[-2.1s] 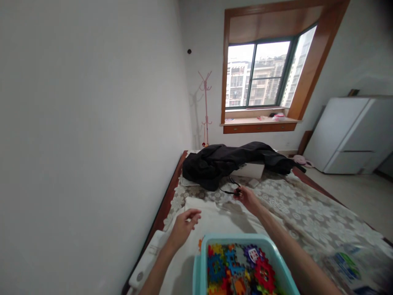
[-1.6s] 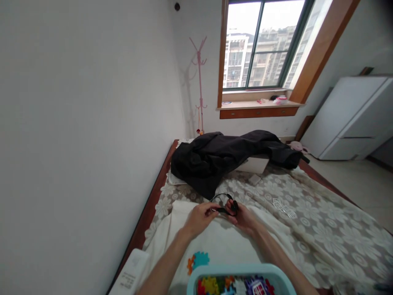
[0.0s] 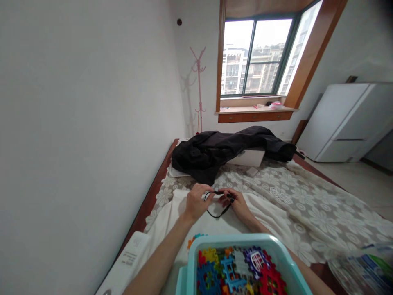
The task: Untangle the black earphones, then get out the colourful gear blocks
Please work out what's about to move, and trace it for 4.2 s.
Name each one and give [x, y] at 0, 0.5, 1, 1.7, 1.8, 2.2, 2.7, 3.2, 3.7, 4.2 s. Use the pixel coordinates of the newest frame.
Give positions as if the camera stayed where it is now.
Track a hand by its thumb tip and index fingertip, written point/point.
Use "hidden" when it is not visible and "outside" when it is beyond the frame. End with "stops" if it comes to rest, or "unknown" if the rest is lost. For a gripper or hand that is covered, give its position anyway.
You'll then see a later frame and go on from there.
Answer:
left hand: [214, 193]/[213, 192] [217, 197]/[217, 198] [218, 197]/[219, 198] [215, 198]/[217, 200] [217, 198]/[218, 198] [219, 199]/[220, 198] [218, 198]/[218, 199] [219, 200]/[220, 197] [218, 199]/[218, 199] [219, 200]/[220, 195]
right hand: [223, 191]/[218, 191] [219, 197]/[216, 194] [220, 197]/[217, 199] [220, 197]/[217, 197] [220, 198]/[218, 198] stops

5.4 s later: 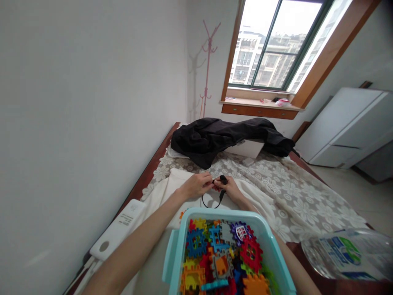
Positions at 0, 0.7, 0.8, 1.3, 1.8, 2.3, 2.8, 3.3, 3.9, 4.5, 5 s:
black earphones: [216, 188] [200, 173] [191, 175] [206, 187] [213, 186] stops
white power bank: [119, 229] [119, 229] [119, 229] [126, 229] [120, 225] [117, 230] [118, 229] [117, 230] [123, 236] [120, 239] [113, 248]
left hand: [213, 185]/[210, 188] [193, 172]/[194, 172] [179, 174]/[182, 174] [134, 229]/[138, 201] [141, 214]/[142, 207] [100, 258]/[124, 226] [90, 264]/[123, 228] [101, 258]/[124, 229] [128, 248]/[148, 207] [143, 218]/[143, 210] [139, 218]/[139, 213]
right hand: [213, 181]/[214, 186] [195, 169]/[194, 166] [182, 171]/[183, 171] [199, 194]/[201, 193] [207, 186]/[206, 185] stops

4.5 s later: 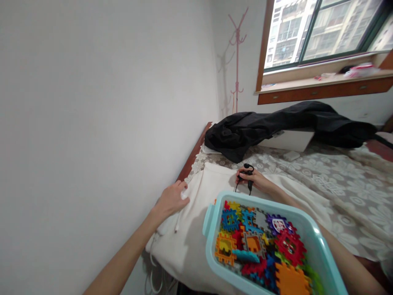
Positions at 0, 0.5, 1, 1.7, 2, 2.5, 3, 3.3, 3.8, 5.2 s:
black earphones: [246, 176] [246, 176] [245, 176] [201, 178] [202, 178] [204, 177] [202, 178] [199, 176] [189, 168] [189, 163]
light teal plastic bin: [264, 245] [264, 245] [264, 245] [264, 245] [264, 245] [264, 245] [264, 245] [264, 245] [264, 245] [244, 242]
pile of colourful gear blocks: [262, 246] [262, 246] [262, 246] [262, 246] [262, 246] [262, 246] [262, 246] [262, 246] [262, 246] [243, 244]
left hand: [185, 197]/[185, 192] [183, 196]/[182, 193] [191, 185]/[190, 189] [200, 184]/[204, 188] [199, 183]/[200, 190] [201, 183]/[200, 189] [200, 183]/[201, 189] [196, 181]/[199, 186] [189, 179]/[189, 178] [212, 201]/[217, 199]
right hand: [239, 175]/[239, 177] [239, 174]/[240, 176] [238, 177]/[239, 177] [205, 186]/[203, 182] [203, 184]/[203, 181] [203, 186]/[203, 181] [200, 187]/[201, 179] [193, 183]/[196, 177] [214, 161]/[217, 160] [278, 217]/[260, 204]

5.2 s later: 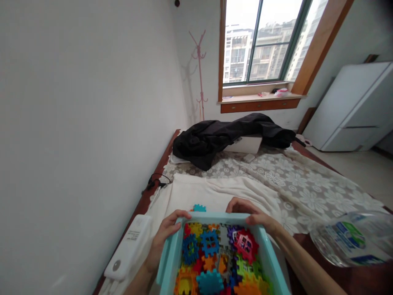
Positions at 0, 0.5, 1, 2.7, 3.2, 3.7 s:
light teal plastic bin: [220, 258] [226, 261] [225, 272] hidden [213, 201] [213, 201]
pile of colourful gear blocks: [219, 261] [223, 264] [222, 276] hidden [205, 187] [205, 187]
left hand: [183, 223]/[188, 218] outside outside unknown
right hand: [247, 223]/[230, 214] [243, 226]/[233, 224] [196, 232]/[191, 218] unknown

